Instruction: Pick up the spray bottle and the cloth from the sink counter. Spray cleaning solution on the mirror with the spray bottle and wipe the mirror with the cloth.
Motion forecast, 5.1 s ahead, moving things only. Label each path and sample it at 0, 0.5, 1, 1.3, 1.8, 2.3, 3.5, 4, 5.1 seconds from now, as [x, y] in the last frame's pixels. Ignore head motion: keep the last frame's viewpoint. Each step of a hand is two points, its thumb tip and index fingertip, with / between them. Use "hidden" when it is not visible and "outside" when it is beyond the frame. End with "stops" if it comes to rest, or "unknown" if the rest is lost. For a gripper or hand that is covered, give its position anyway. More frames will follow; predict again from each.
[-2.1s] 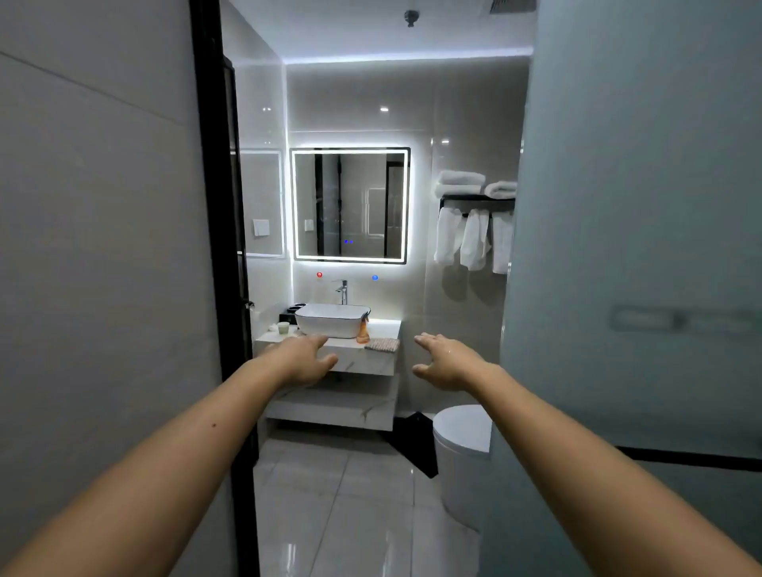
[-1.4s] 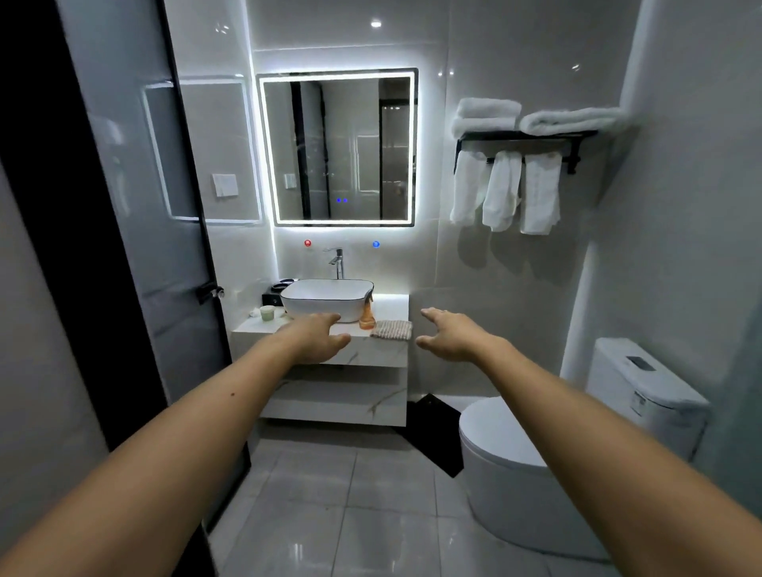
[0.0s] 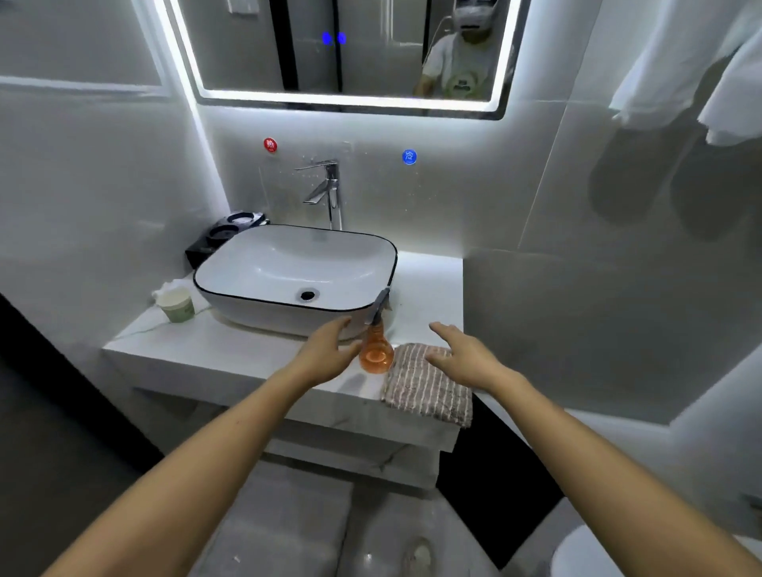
orange spray bottle: [376, 339] [376, 339] [379, 351] [378, 353] [386, 343] [395, 325] [345, 102] [411, 52] outside
brown striped cloth: [426, 385] [426, 385] [427, 383] [428, 383] [428, 385] [429, 348] [384, 65] [443, 10] outside
left hand: [363, 343]/[349, 315] [386, 328]/[377, 316] [391, 342]/[381, 323] [395, 341]/[379, 334] [404, 331]/[394, 308] [410, 308]/[403, 292] [370, 58]/[366, 49] [430, 0]/outside outside
right hand: [426, 350]/[430, 318] [425, 346]/[428, 325] [431, 359]/[440, 340] [430, 360]/[439, 341] [429, 359]/[439, 350] [420, 326]/[431, 327] [386, 45]/[401, 52] outside outside

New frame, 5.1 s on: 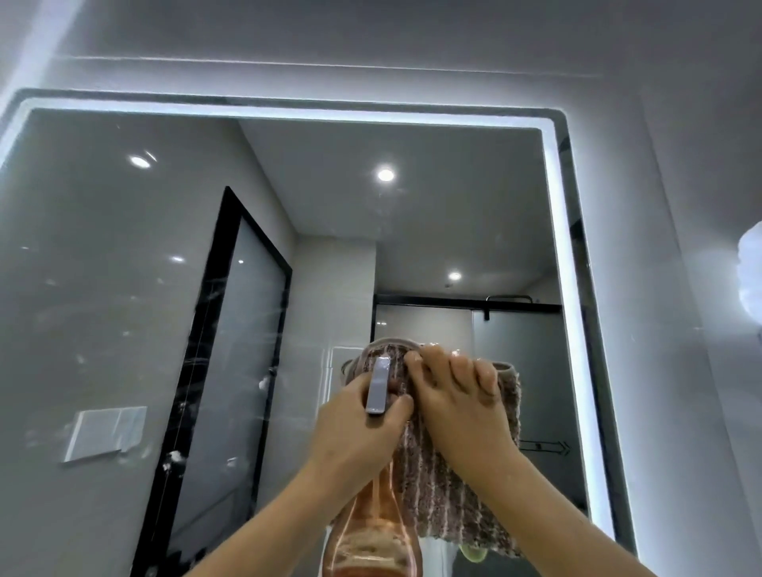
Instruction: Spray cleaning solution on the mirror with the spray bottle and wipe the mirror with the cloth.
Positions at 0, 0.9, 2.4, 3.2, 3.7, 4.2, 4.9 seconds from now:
orange spray bottle: [374, 500] outside [196, 567] outside outside [102, 576] outside
brown striped cloth: [452, 452] [412, 438] [363, 431] [222, 428] [292, 422] [323, 424] [126, 359]
left hand: [408, 384]/[403, 402] [304, 430]/[322, 447] [251, 431]/[263, 448] [124, 442]/[124, 448] [166, 445]/[168, 451] [178, 443]/[192, 449] outside/[2, 385]
right hand: [425, 403]/[419, 358] [371, 434]/[410, 365] [323, 429]/[363, 362] [171, 427]/[217, 357] [249, 417]/[286, 354] [242, 423]/[304, 349] [54, 353]/[107, 290]

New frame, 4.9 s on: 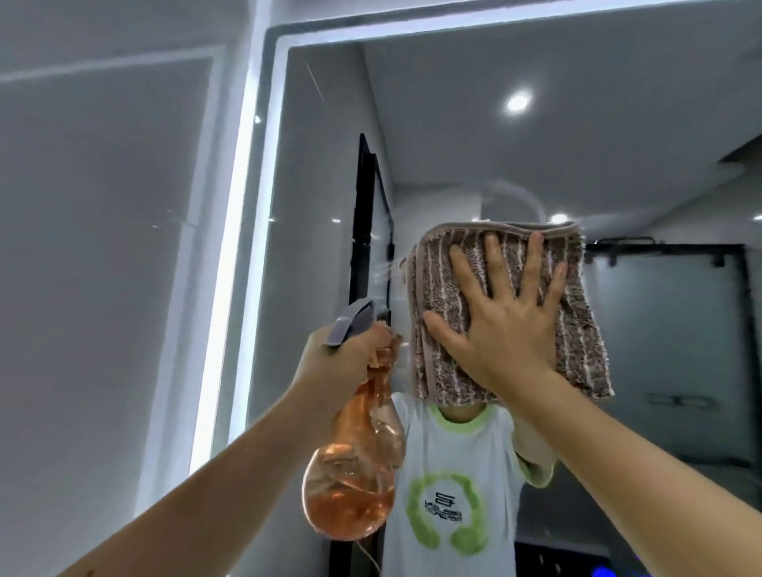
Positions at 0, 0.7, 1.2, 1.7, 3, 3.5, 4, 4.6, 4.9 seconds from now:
orange spray bottle: [352, 434] [321, 374] [379, 378] [242, 406] [213, 458] outside outside outside outside
brown striped cloth: [506, 313] [418, 275] [530, 275] [351, 282] [368, 306] [312, 423] [428, 449] [636, 545] [520, 527]
left hand: [395, 330]/[393, 341] [351, 285]/[357, 276] [396, 294]/[405, 293] [289, 297]/[287, 291] [260, 354]/[257, 342] [243, 479]/[246, 482] [322, 548]/[322, 564] [468, 575]/outside outside
right hand: [423, 309]/[457, 239] [353, 278]/[360, 235] [451, 279]/[471, 202] [284, 297]/[283, 231] [297, 323]/[300, 258] [253, 459]/[251, 402] [369, 473]/[360, 408] [549, 547]/[543, 462] [450, 535]/[444, 465]

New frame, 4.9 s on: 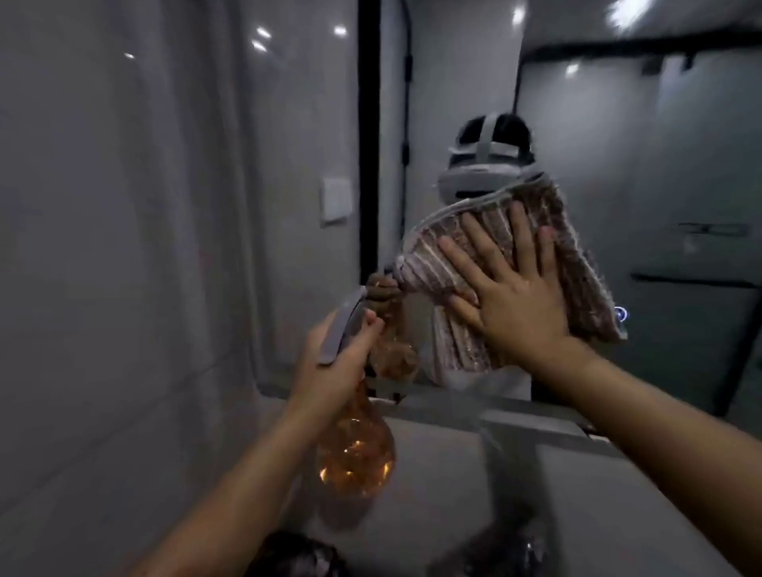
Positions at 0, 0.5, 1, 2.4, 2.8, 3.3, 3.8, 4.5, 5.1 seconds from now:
orange spray bottle: [355, 410] [337, 452] [339, 449] [285, 459] [220, 479] [339, 485] [588, 478] [308, 471] [422, 505]
brown striped cloth: [510, 276] [457, 261] [447, 282] [400, 306] [315, 325] [427, 334] [739, 353] [399, 340] [512, 381]
left hand: [380, 317]/[390, 321] [366, 361]/[370, 361] [365, 359]/[369, 356] [310, 368]/[315, 369] [246, 391]/[245, 395] [361, 392]/[365, 385] [588, 375]/[601, 379] [326, 377]/[327, 385] [440, 413]/[433, 422]
right hand: [447, 287]/[446, 232] [399, 281]/[398, 223] [394, 303]/[391, 246] [359, 331]/[341, 283] [274, 356]/[266, 318] [388, 371]/[367, 317] [651, 384]/[663, 305] [352, 374]/[349, 314] [464, 410]/[455, 362]

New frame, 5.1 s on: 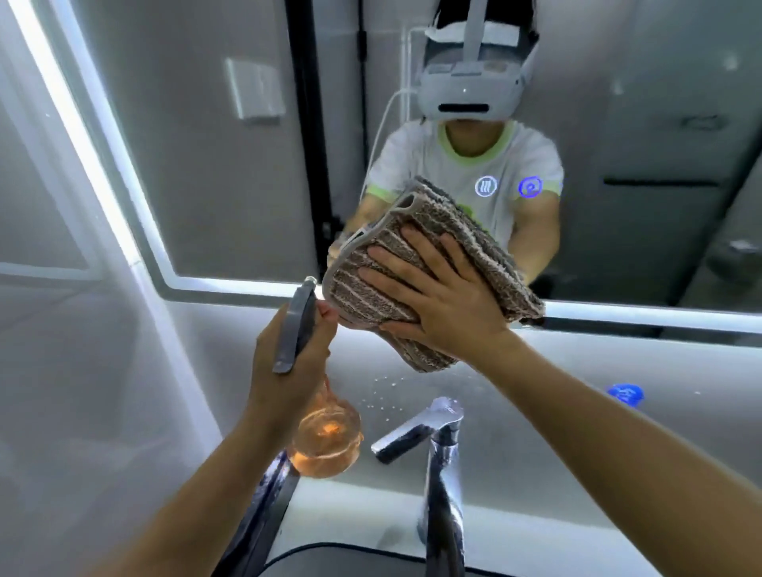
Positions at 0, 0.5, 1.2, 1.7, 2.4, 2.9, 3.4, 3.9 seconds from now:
orange spray bottle: [319, 399] [662, 407] outside outside [619, 285] [614, 273] [360, 255] [372, 313]
brown striped cloth: [429, 274] outside outside outside outside outside [513, 83] [605, 140]
left hand: [338, 309]/[336, 320] [684, 311]/[689, 276] outside outside [678, 155]/[669, 140] [673, 138]/[679, 117] [374, 132]/[383, 144] [401, 194]/[400, 212]
right hand: [379, 308]/[367, 257] [695, 299]/[713, 241] outside outside [685, 130]/[743, 25] [692, 127]/[745, 25] [420, 85]/outside [513, 147]/[536, 64]

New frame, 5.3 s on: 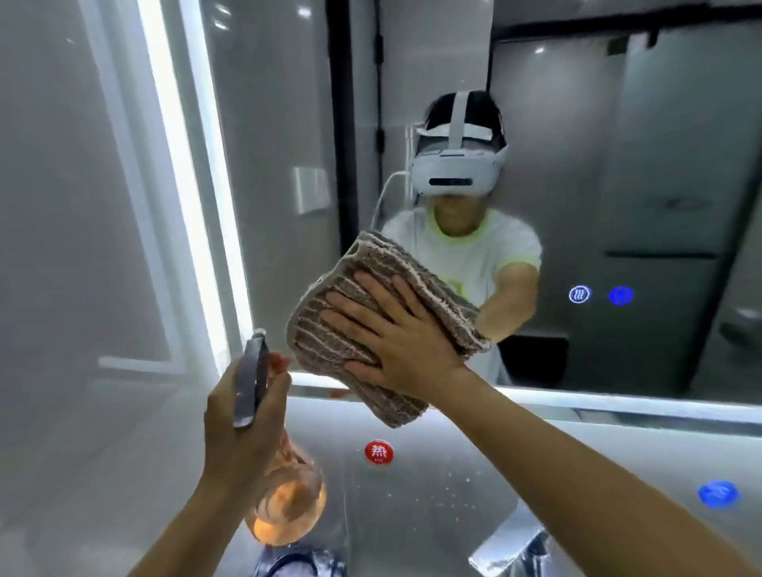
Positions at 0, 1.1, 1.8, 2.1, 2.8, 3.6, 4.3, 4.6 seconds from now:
orange spray bottle: [279, 458] outside outside outside outside [373, 254] [503, 211] outside
brown striped cloth: [383, 327] outside outside outside outside [495, 102] [652, 44] outside
left hand: [285, 358]/[288, 361] outside outside outside outside [405, 118]/[400, 140] [534, 82]/[567, 79] outside
right hand: [348, 350]/[334, 301] outside outside outside outside [419, 124]/[430, 32] [566, 80]/outside outside

